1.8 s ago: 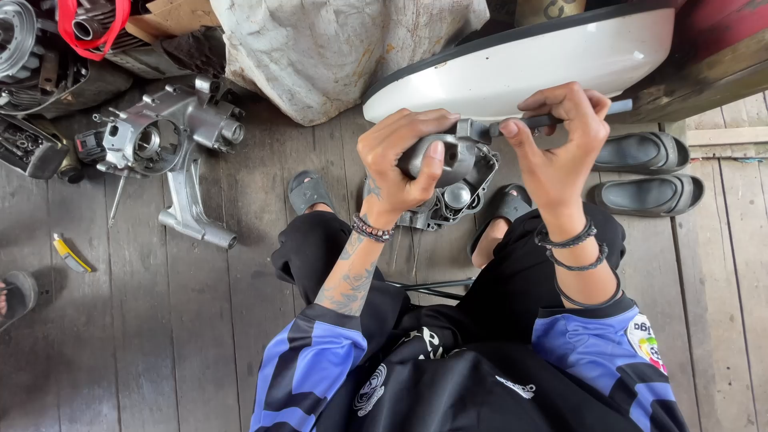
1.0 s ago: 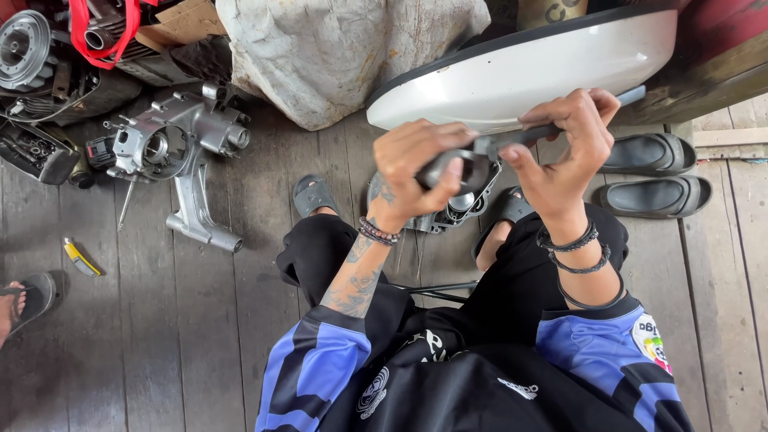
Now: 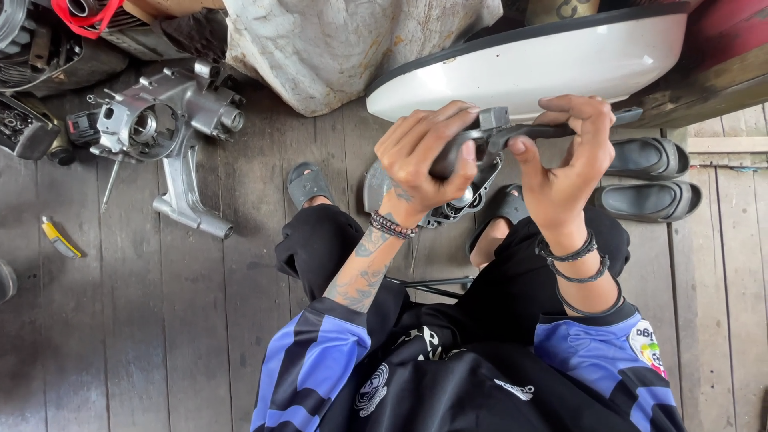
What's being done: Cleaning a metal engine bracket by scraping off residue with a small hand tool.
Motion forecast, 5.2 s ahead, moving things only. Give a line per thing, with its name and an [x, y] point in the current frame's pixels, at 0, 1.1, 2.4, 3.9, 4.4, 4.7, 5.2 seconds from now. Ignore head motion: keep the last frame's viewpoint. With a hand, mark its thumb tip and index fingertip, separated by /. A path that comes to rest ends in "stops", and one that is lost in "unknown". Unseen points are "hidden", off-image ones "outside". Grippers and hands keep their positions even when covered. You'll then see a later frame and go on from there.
gray domed metal engine bracket: [466, 144] [440, 102] [437, 133] [436, 119] [442, 124] [448, 125] [460, 130]
dark gray long-handled wire brush: [562, 128] [524, 152] [499, 147] [494, 141] [493, 160] [503, 145] [505, 141]
left hand: [472, 143]/[473, 114] [400, 85]/[443, 71] [413, 58]/[418, 86] [434, 98]/[443, 77] [443, 106]/[450, 87] [453, 115]/[465, 97] [471, 121]/[480, 108]
right hand: [505, 134]/[546, 109] [498, 150]/[513, 131] [482, 145]/[486, 127] [475, 140]/[489, 136] [468, 156]/[486, 156] [482, 141]/[501, 144] [484, 137]/[502, 138]

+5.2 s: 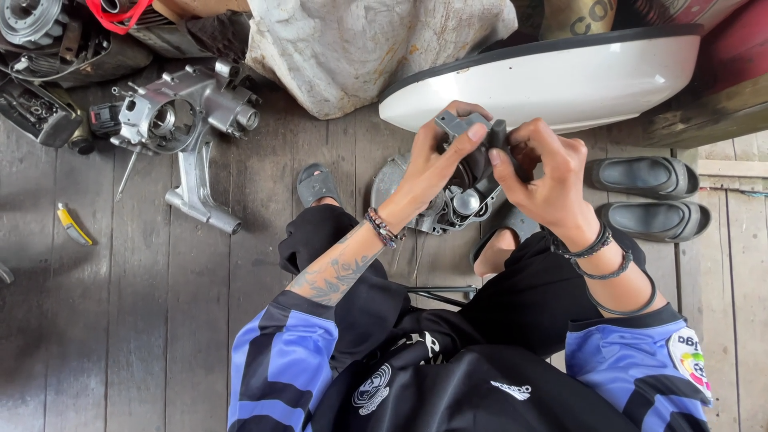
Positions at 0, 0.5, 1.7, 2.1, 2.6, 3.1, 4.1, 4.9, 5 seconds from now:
gray domed metal engine bracket: [469, 138] [471, 142] [444, 136] [437, 135] [425, 130] [425, 130] [419, 143] [425, 139] [434, 144]
dark gray long-handled wire brush: [514, 151] [529, 148] [529, 177] [521, 141] [521, 141] [535, 121] [527, 136] [514, 145] [530, 133]
left hand: [481, 129]/[490, 118] [493, 124]/[486, 145] [409, 78]/[468, 104] [399, 87]/[453, 104] [382, 94]/[437, 97] [381, 93]/[436, 93] [377, 84]/[443, 111] [384, 87]/[448, 109] [399, 85]/[458, 123]
right hand: [493, 146]/[510, 148] [503, 143]/[510, 139] [462, 193]/[475, 188] [458, 196]/[462, 137] [436, 189]/[459, 137] [452, 159]/[487, 113] [459, 188]/[484, 125] [441, 191]/[467, 162] [459, 165]/[491, 146]

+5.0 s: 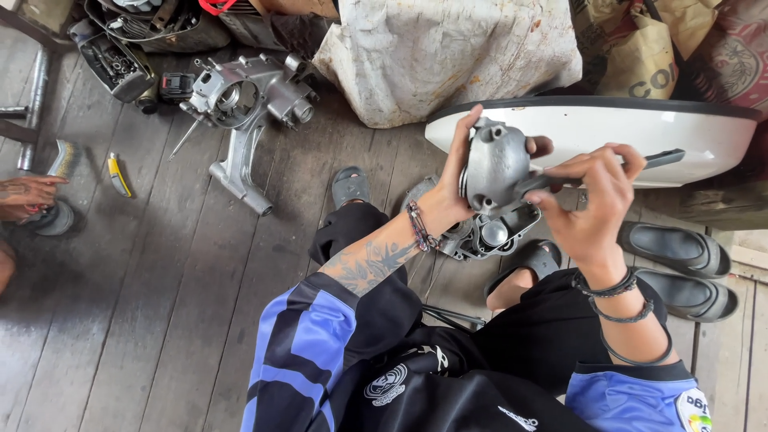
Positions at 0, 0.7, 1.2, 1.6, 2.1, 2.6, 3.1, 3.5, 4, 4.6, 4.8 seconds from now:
dark gray long-handled wire brush: [594, 173] [571, 183] [602, 172] [599, 172] [572, 184] [592, 178] [594, 178] [598, 175] [588, 181] [600, 168] [576, 187]
left hand: [475, 106]/[525, 150] [457, 102]/[509, 132] [468, 105]/[522, 141] [463, 104]/[519, 133] [463, 105]/[519, 136] [472, 105]/[530, 141] [480, 107]/[535, 146] [489, 117]/[543, 136] [488, 118]/[541, 137] [483, 129]/[535, 137] [486, 134]/[536, 140]
right hand: [518, 190]/[551, 178] [492, 212]/[521, 191] [515, 189]/[550, 178] [511, 190]/[545, 180] [492, 212]/[525, 194] [508, 205]/[538, 185] [521, 196]/[550, 183] [530, 192]/[556, 177] [516, 201]/[542, 187] [525, 184]/[557, 169] [503, 212]/[530, 193]

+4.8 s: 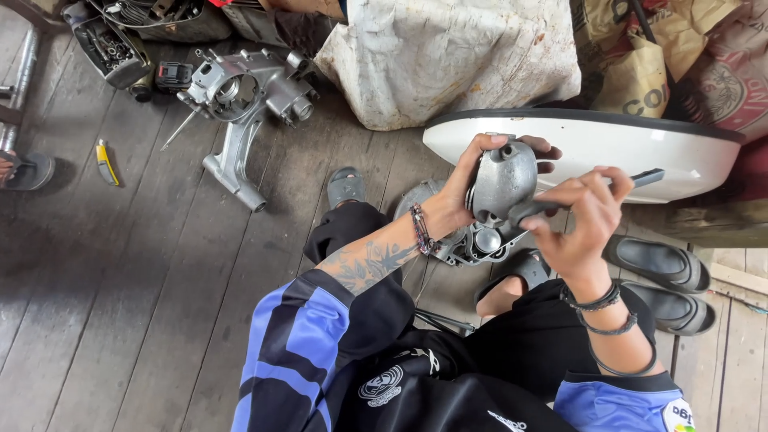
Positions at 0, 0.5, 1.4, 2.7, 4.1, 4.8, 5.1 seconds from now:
gray domed metal engine bracket: [503, 182] [504, 180] [502, 178] [509, 186] [505, 176] [499, 177] [497, 164]
dark gray long-handled wire brush: [584, 194] [600, 190] [608, 186] [611, 189] [605, 187] [599, 189] [609, 179]
left hand: [497, 138]/[546, 147] [493, 132]/[546, 145] [491, 133]/[543, 144] [516, 150]/[561, 162] [500, 128]/[551, 140] [492, 132]/[542, 135] [481, 119]/[518, 124]
right hand: [512, 216]/[537, 199] [521, 207]/[548, 191] [527, 202]/[552, 188] [537, 199]/[565, 190] [517, 205]/[549, 190] [516, 202]/[544, 191] [521, 185]/[555, 178]

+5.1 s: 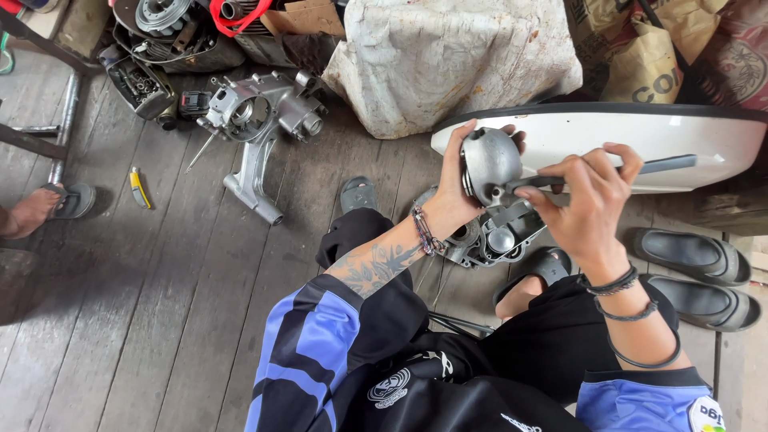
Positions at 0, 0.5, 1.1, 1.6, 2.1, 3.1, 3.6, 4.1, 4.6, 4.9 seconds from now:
gray domed metal engine bracket: [490, 166] [490, 170] [512, 151] [509, 158] [508, 158] [508, 156] [501, 161] [504, 146] stops
dark gray long-handled wire brush: [598, 173] [607, 166] [586, 168] [567, 178] [560, 183] [550, 189] [549, 174] [557, 177] [561, 178] [539, 191]
left hand: [470, 123]/[508, 125] [474, 125]/[523, 130] [486, 108]/[534, 116] [500, 127]/[532, 120] [503, 130]/[529, 118] [523, 138]/[524, 124] [473, 125]/[500, 134] [488, 124]/[502, 123] [501, 134]/[501, 136] [497, 138]/[501, 134]
right hand: [510, 184]/[545, 175] [523, 170]/[557, 163] [552, 163]/[578, 152] [553, 170]/[570, 159] [546, 176]/[562, 179] [533, 183]/[548, 180] [556, 173]/[547, 164] [547, 171]/[563, 148] [580, 150]/[548, 171] [542, 168]/[520, 190]

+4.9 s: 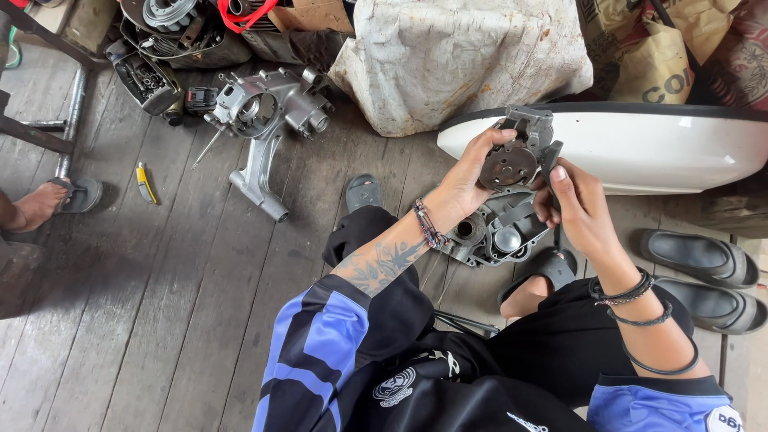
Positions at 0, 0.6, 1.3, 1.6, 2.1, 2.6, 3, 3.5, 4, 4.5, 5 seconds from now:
gray domed metal engine bracket: [517, 149] [521, 149] [519, 148] [519, 157] [525, 162] [529, 165] [533, 164] [531, 167] [531, 164] [528, 161] [522, 161]
dark gray long-handled wire brush: [553, 190] [555, 196] [562, 192] [592, 177] [628, 165] [668, 160] [657, 165] [639, 169] [664, 165] stops
left hand: [510, 135]/[514, 131] [522, 144]/[524, 118] [520, 143]/[523, 122] [514, 143]/[529, 130] [522, 152]/[536, 135] [523, 156]/[539, 141] [534, 165]/[546, 140] [528, 164]/[540, 140] [533, 163]/[542, 143] [529, 159]/[539, 136] [518, 150]/[519, 128]
right hand: [558, 166]/[534, 188] [562, 161]/[540, 188] [567, 157]/[546, 183] [598, 149]/[583, 170] [577, 163]/[595, 159] [620, 154]/[643, 158] [582, 164]/[621, 162] [570, 173]/[602, 171] [581, 157]/[621, 159] [575, 159]/[618, 160] [584, 153]/[624, 155]

